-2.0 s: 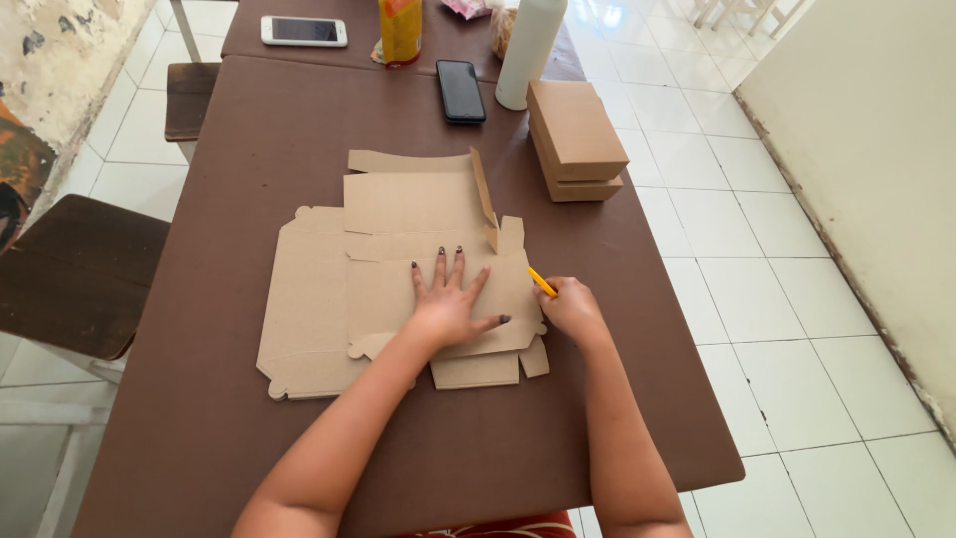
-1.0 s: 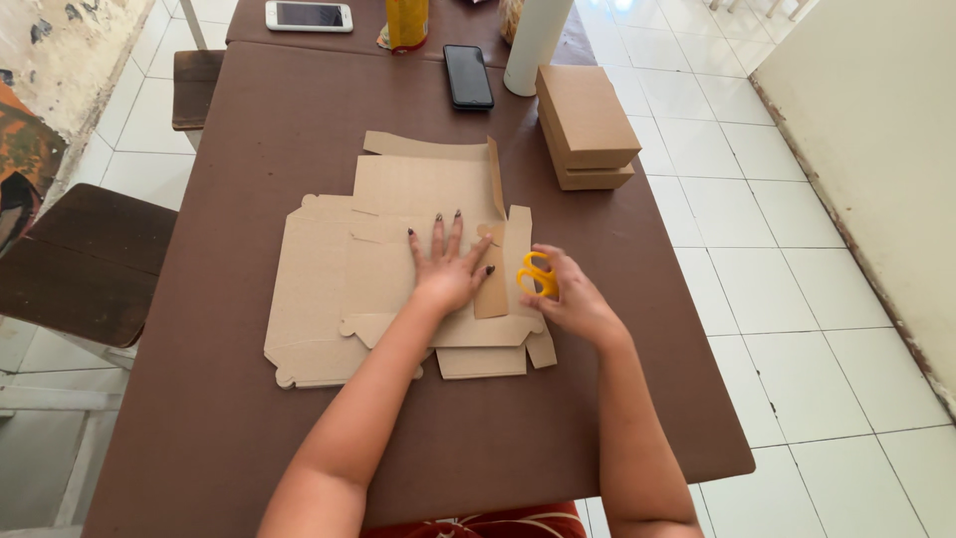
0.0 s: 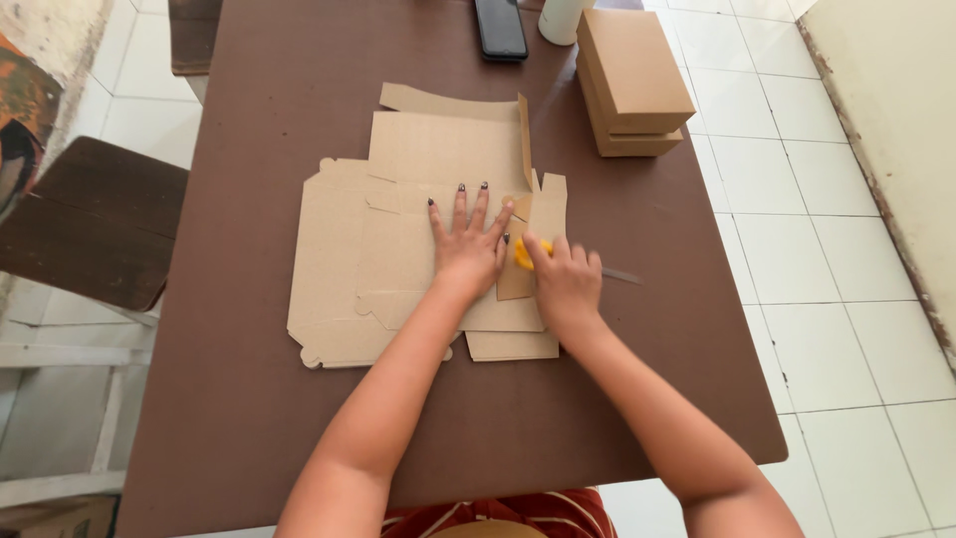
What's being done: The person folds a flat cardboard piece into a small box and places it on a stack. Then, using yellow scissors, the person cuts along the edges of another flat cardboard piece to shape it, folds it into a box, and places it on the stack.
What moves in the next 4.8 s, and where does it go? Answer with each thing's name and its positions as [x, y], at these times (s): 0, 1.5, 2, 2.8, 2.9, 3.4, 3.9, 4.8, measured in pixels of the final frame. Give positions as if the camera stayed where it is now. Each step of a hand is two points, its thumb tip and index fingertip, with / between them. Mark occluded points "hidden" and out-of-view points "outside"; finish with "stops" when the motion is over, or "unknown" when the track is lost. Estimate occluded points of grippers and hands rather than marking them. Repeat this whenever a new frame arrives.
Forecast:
flat cardboard box blank: [445, 202] [448, 209] [463, 193] [465, 186] [462, 188] [462, 182] [459, 182] [455, 192]
yellow-handled scissors: [535, 254] [596, 289] [553, 327] [545, 270] [544, 258] [546, 253] [540, 266] [638, 224]
left hand: [500, 239]/[507, 200] [516, 311]/[510, 250] [513, 288]/[516, 242] [513, 298]/[514, 231] [514, 299]/[515, 232] [514, 296]/[515, 229] [514, 294]/[514, 230] [483, 272]/[491, 255]
right hand: [549, 263]/[530, 238] [586, 300]/[602, 268] [559, 337]/[545, 293] [553, 279]/[538, 255] [556, 268]/[540, 241] [553, 270]/[541, 237] [556, 277]/[541, 248] [634, 233]/[652, 209]

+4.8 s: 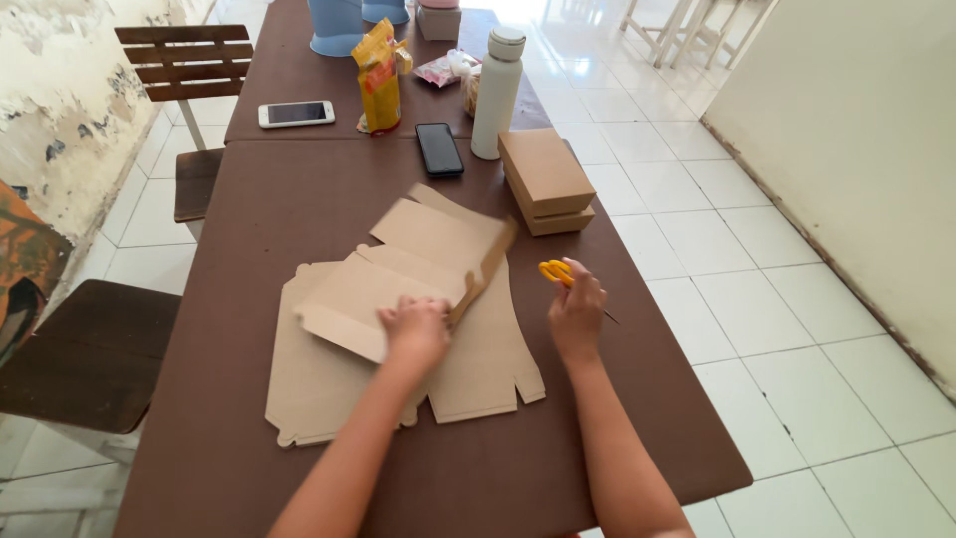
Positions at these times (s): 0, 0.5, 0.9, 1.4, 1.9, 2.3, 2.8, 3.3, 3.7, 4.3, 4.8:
flat cardboard box blank: [411, 272] [405, 291] [399, 337] [437, 369] [463, 400] [463, 413] stops
yellow-handled scissors: [560, 275] [599, 272] [583, 275] [545, 291] [518, 314] [509, 314] [503, 308] [485, 319] [510, 298] [478, 288] [480, 276]
left hand: [442, 335]/[448, 320] [316, 305]/[333, 309] [254, 282]/[274, 271] [342, 299]/[328, 272] [467, 334]/[433, 273] [482, 380]/[455, 309] [489, 337]/[470, 294] [486, 345]/[461, 298] [486, 336]/[459, 295] [474, 328]/[457, 290] [474, 330]/[457, 292]
right hand: [560, 284]/[567, 261] [595, 280]/[609, 258] [579, 282]/[592, 260] [529, 300]/[553, 267] [524, 320]/[516, 296] [520, 323]/[508, 292] [511, 320]/[506, 293] [490, 330]/[482, 288] [500, 309]/[517, 280] [482, 293]/[475, 273] [488, 284]/[478, 262]

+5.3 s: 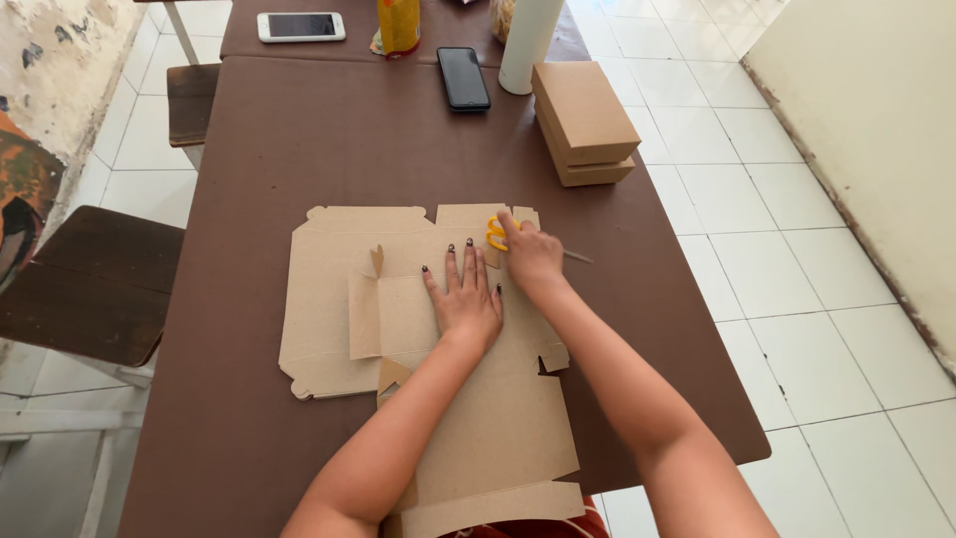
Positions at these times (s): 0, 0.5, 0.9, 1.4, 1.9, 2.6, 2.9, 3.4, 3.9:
flat cardboard box blank: [481, 380] [482, 380] [480, 378] [479, 378] [476, 339] [470, 334] [467, 327] [471, 325] [477, 324]
yellow-handled scissors: [502, 233] [499, 243] [495, 244] [522, 267] [560, 271] [502, 319] [539, 277] [519, 281] [513, 247]
left hand: [494, 289]/[478, 247] [494, 291]/[477, 249] [494, 289]/[476, 247] [495, 283]/[491, 253] [502, 235]/[506, 213] [496, 229]/[483, 198] [498, 250]/[500, 220] [491, 248]/[493, 216] [492, 247]/[492, 214]
right hand: [513, 242]/[504, 215] [516, 254]/[503, 224] [509, 251]/[502, 221] [518, 282]/[535, 241] [540, 292]/[555, 287] [512, 332]/[505, 285] [526, 298]/[545, 256] [530, 288]/[515, 262] [528, 258]/[510, 232]

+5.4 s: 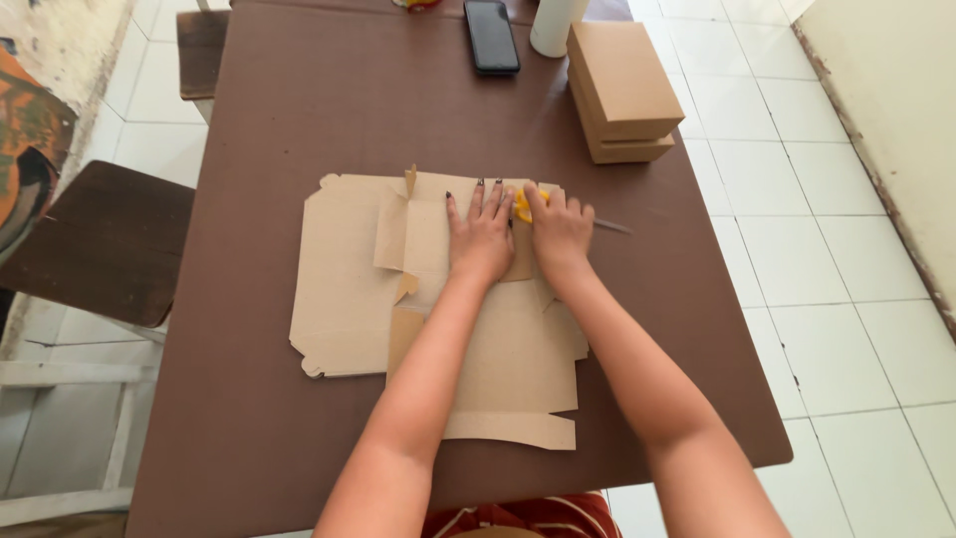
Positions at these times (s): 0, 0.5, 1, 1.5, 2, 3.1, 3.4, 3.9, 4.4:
flat cardboard box blank: [493, 306] [488, 307] [474, 312] [440, 263] [436, 253] [444, 255] stops
yellow-handled scissors: [532, 205] [535, 268] [559, 280] [540, 240] [519, 263] [520, 255] [530, 248] [520, 246] [522, 253]
left hand: [507, 227]/[508, 188] [507, 230]/[507, 189] [508, 266]/[515, 217] [489, 257]/[492, 221] stops
right hand: [543, 213]/[532, 187] [548, 277]/[533, 251] [535, 299]/[558, 280] [525, 251]/[545, 232] [518, 285]/[522, 236] [531, 260]/[516, 237] [546, 260]/[527, 233] [536, 260]/[518, 232] [537, 263]/[518, 237]

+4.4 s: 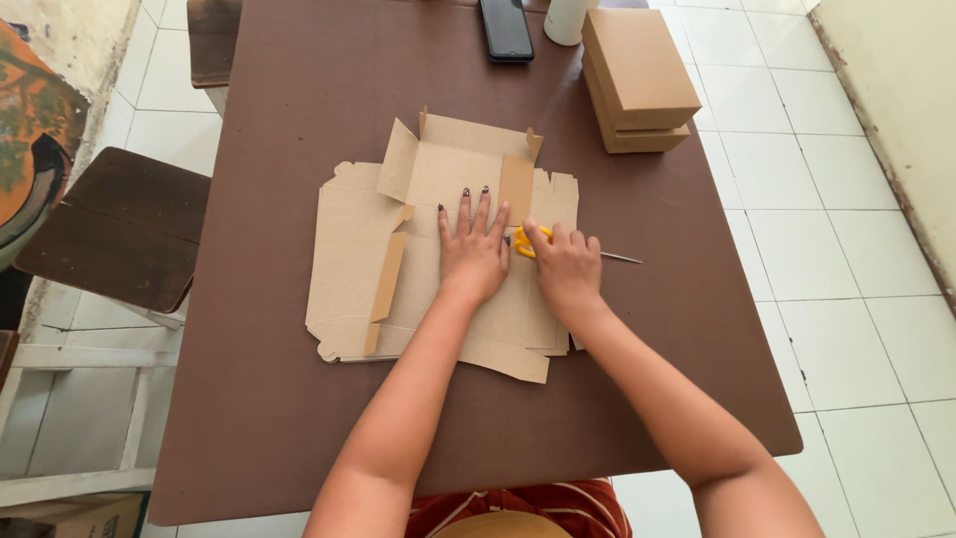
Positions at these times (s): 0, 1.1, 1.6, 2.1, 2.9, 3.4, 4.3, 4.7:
flat cardboard box blank: [456, 242] [463, 234] [479, 210] [457, 201] [453, 197] stops
yellow-handled scissors: [533, 241] [602, 245] [597, 236] [529, 289] [535, 255] [535, 246] [530, 201] [532, 222]
left hand: [503, 242]/[502, 202] [509, 300]/[504, 253] [544, 284]/[533, 234] [511, 229]/[514, 179] [504, 222]/[504, 187] stops
right hand: [548, 251]/[530, 225] [581, 253]/[604, 232] [588, 247]/[582, 227] [547, 301]/[523, 252] [547, 262]/[532, 241] [549, 252]/[532, 226] [544, 212]/[530, 184] [546, 231]/[532, 203]

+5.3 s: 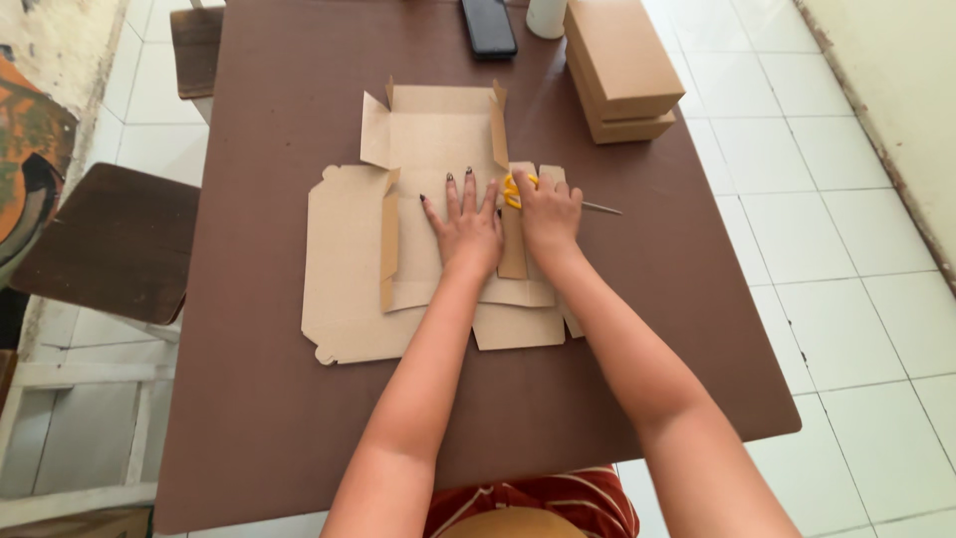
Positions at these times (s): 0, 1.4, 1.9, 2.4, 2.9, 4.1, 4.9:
flat cardboard box blank: [445, 187] [442, 209] [441, 205] [445, 203] [443, 199] [452, 221] [448, 42]
yellow-handled scissors: [520, 190] [516, 365] [534, 294] [535, 273] [534, 254] [676, 333] [676, 333]
left hand: [494, 218]/[490, 182] [508, 284]/[509, 245] [506, 295]/[512, 245] [510, 300]/[514, 246] [508, 299]/[514, 244] [504, 296]/[498, 289] [575, 245]/[548, 229]
right hand: [530, 197]/[519, 174] [506, 368]/[521, 295] [551, 293]/[536, 269] [548, 277]/[534, 253] [547, 261]/[533, 234] [556, 248]/[580, 239] [605, 169]/[605, 159]

